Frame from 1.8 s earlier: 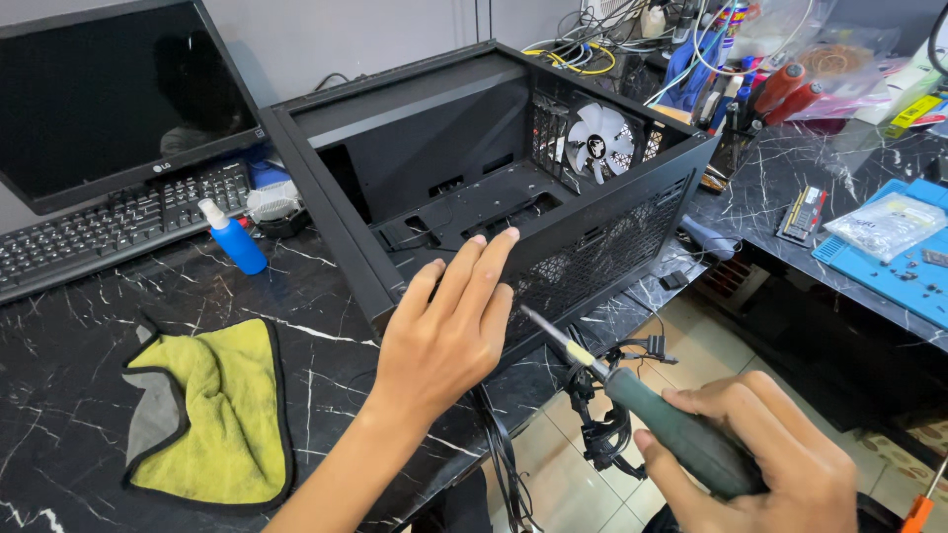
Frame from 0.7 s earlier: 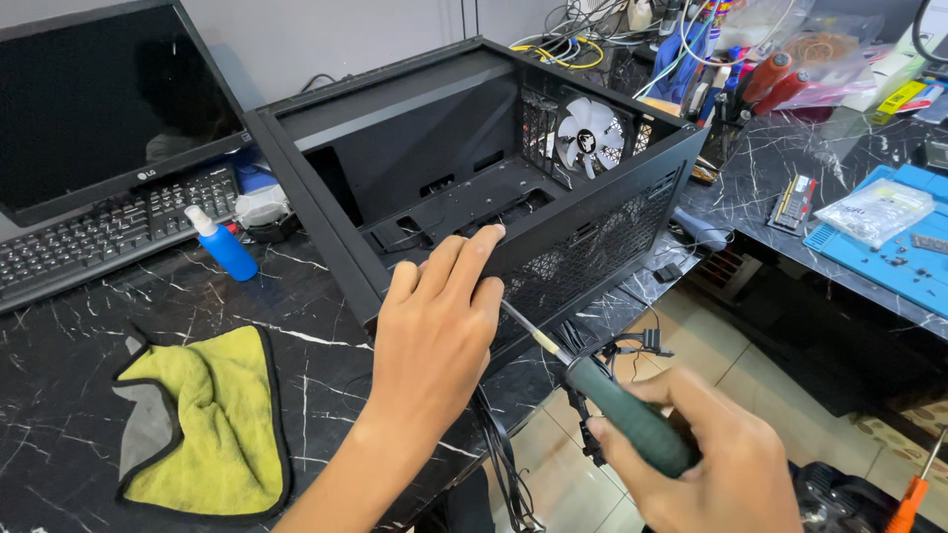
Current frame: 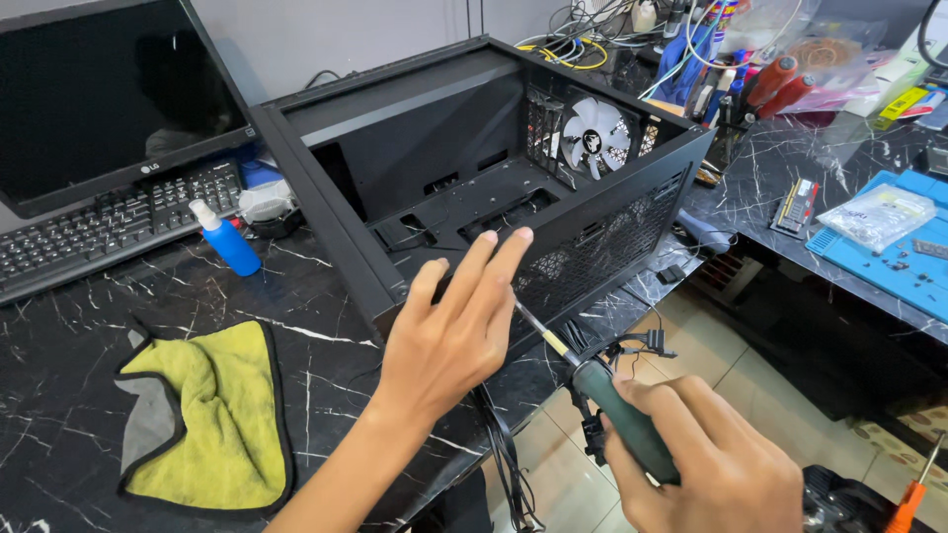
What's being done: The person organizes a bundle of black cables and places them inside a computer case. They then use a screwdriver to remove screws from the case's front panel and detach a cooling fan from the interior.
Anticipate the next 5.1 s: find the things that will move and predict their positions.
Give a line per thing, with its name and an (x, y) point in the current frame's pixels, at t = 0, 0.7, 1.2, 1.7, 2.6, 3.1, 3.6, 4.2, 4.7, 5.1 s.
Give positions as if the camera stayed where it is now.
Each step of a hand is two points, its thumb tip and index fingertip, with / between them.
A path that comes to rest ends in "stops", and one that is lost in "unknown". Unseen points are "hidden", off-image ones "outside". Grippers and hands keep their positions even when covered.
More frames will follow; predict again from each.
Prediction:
green-handled screwdriver: (597, 385) (635, 383) (726, 457) outside outside (644, 510) (603, 464) (609, 466) (643, 497) (696, 506)
left hand: (511, 288)/(502, 305) (528, 289)/(515, 292) (662, 383)/(659, 374) outside/(852, 532) outside (642, 502)/(642, 504) (569, 452)/(566, 447) (563, 438)/(565, 434) (623, 473)/(622, 469) (678, 480)/(677, 477)
right hand: (625, 416)/(624, 395) (643, 423)/(657, 395) (714, 490)/(727, 477) outside outside (646, 496)/(626, 502) (599, 461)/(593, 469) (605, 462)/(598, 470) (641, 486)/(628, 488) (690, 495)/(683, 506)

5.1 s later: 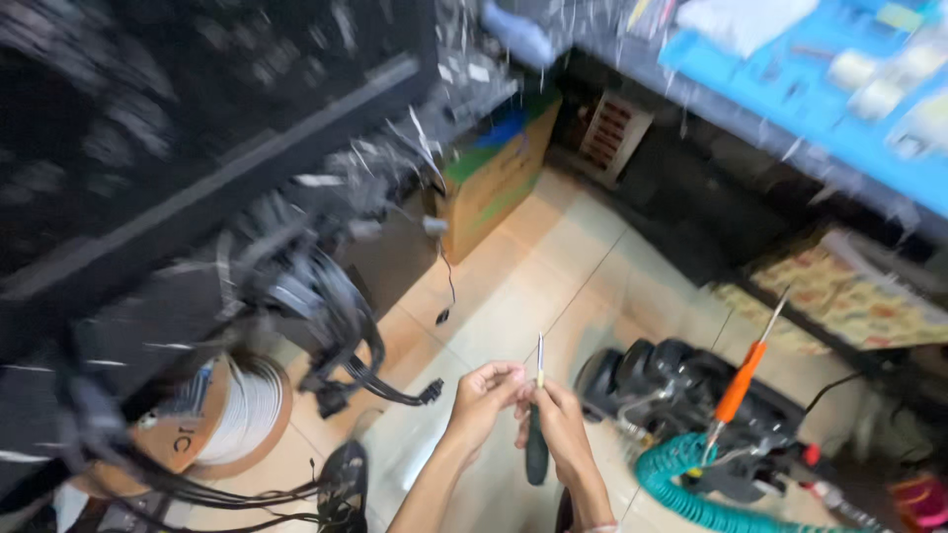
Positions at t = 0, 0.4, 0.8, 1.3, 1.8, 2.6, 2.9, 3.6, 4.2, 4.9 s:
green-handled screwdriver: (538, 412) (579, 434) outside outside outside (23, 515) (220, 427) (360, 286) (362, 267) (339, 257)
left hand: (522, 386)/(524, 381) (560, 372)/(561, 381) (272, 531)/(279, 491) outside outside outside outside (274, 218)/(283, 209) (282, 204)/(288, 207) (317, 215)/(333, 212)
right hand: (532, 401)/(524, 414) (573, 412)/(551, 446) outside outside outside outside/(6, 469) (205, 467)/(198, 436) (374, 312)/(384, 291) (391, 279)/(396, 273) (340, 318)/(349, 271)

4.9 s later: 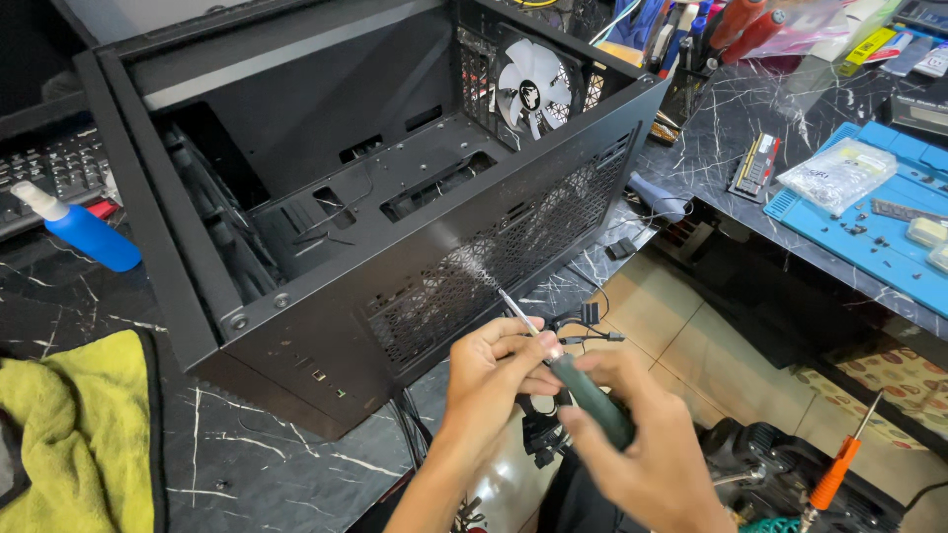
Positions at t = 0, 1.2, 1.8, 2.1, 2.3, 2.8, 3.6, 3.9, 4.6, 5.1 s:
green-handled screwdriver: (569, 373) (576, 381) (576, 375) (589, 372) (580, 379) (580, 383) (583, 377) (581, 379) (589, 374) (589, 378)
left hand: (554, 345)/(550, 336) (585, 374)/(560, 328) (581, 381)/(564, 339) (593, 371)/(576, 340) (578, 377)/(568, 338) (592, 376)/(574, 342) (583, 377)/(566, 336) (568, 376)/(556, 323) (500, 307)/(514, 301) (501, 307)/(517, 297)
right hand: (578, 416)/(582, 386) (597, 442)/(601, 416) (604, 435)/(599, 440) (632, 427)/(630, 407) (605, 431)/(608, 409) (594, 436)/(614, 422) (650, 423)/(619, 403) (601, 447)/(620, 426) (604, 420)/(606, 402) (596, 424)/(610, 406)

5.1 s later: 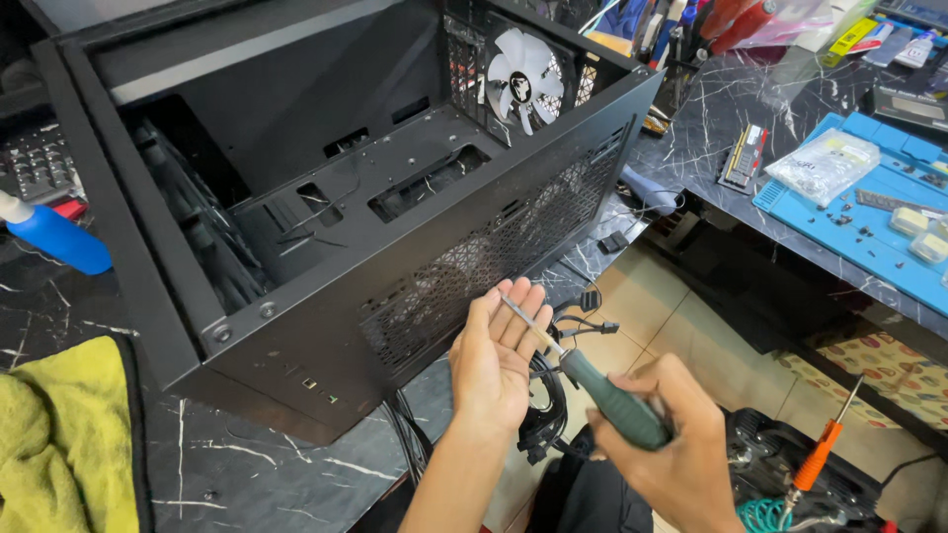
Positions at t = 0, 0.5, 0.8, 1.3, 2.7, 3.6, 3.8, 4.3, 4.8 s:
green-handled screwdriver: (585, 373) (581, 374) (578, 377) (577, 378) (461, 502) (396, 498) (466, 474) (488, 445) (486, 442)
small black screw: hidden hidden hidden hidden (299, 470) hidden hidden (202, 493) (202, 493)
left hand: (495, 303)/(511, 292) (497, 304)/(514, 293) (503, 297)/(522, 288) (497, 301)/(528, 286) (295, 501)/(328, 495) (257, 507)/outside (366, 461)/(387, 476) (441, 390)/(439, 427) (437, 386)/(465, 396)
right hand: (593, 419)/(607, 401) (591, 417)/(602, 397) (601, 412)/(600, 399) (592, 413)/(598, 395) outside/(495, 530) (415, 527)/(425, 520) (489, 503)/(489, 518) (520, 459)/(489, 481) (503, 474)/(507, 483)

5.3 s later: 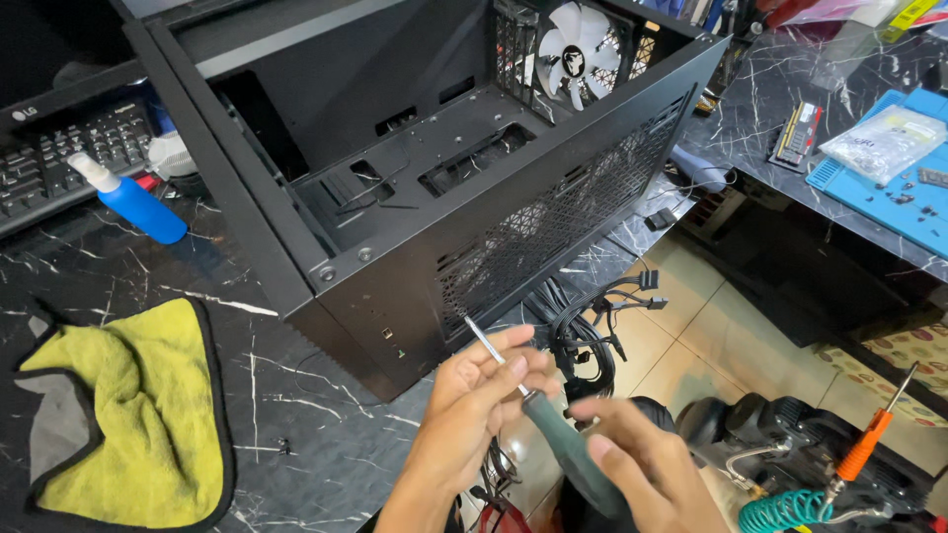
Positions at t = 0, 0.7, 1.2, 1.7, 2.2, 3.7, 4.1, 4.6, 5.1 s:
green-handled screwdriver: (544, 415) (551, 409) (553, 410) (556, 410) (559, 416) (591, 416) (591, 418) (590, 415) (563, 409)
left hand: (528, 368)/(533, 339) (554, 428)/(544, 361) (540, 418)/(553, 371) (489, 367)/(502, 334) (470, 334)/(485, 326) (474, 336)/(483, 325) (468, 337)/(480, 327) (470, 343)/(481, 327) (459, 382)/(450, 345)
right hand: (584, 455)/(566, 439) (607, 453)/(589, 426) (566, 465)/(588, 427) (562, 476)/(587, 444) (557, 475)/(582, 440) (602, 479)/(625, 444) (603, 480)/(625, 445) (600, 475)/(623, 442) (584, 449)/(576, 418)

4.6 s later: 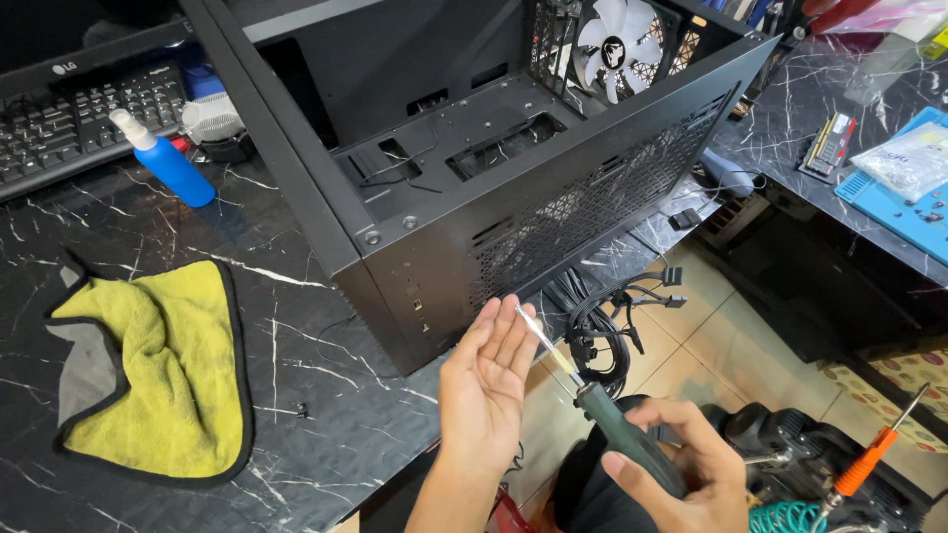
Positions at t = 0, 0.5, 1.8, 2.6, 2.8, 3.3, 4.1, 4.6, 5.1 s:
green-handled screwdriver: (601, 406) (575, 398) (565, 400) (567, 398) (566, 398) (579, 371) (539, 298) (555, 315) (534, 402)
left hand: (488, 326)/(499, 312) (477, 362)/(470, 325) (483, 344)/(480, 320) (482, 333)/(487, 320) (482, 334)/(483, 320) (480, 342)/(479, 326) (492, 339)/(474, 338) (501, 350)/(482, 349) (478, 409)/(464, 399)
right hand: (608, 464)/(633, 435) (594, 438)/(587, 407) (592, 438)/(578, 410) (595, 435)/(579, 408) (595, 435)/(578, 407) (619, 383)/(585, 371) (562, 276)/(560, 290) (577, 302)/(580, 307) (575, 433)/(577, 403)

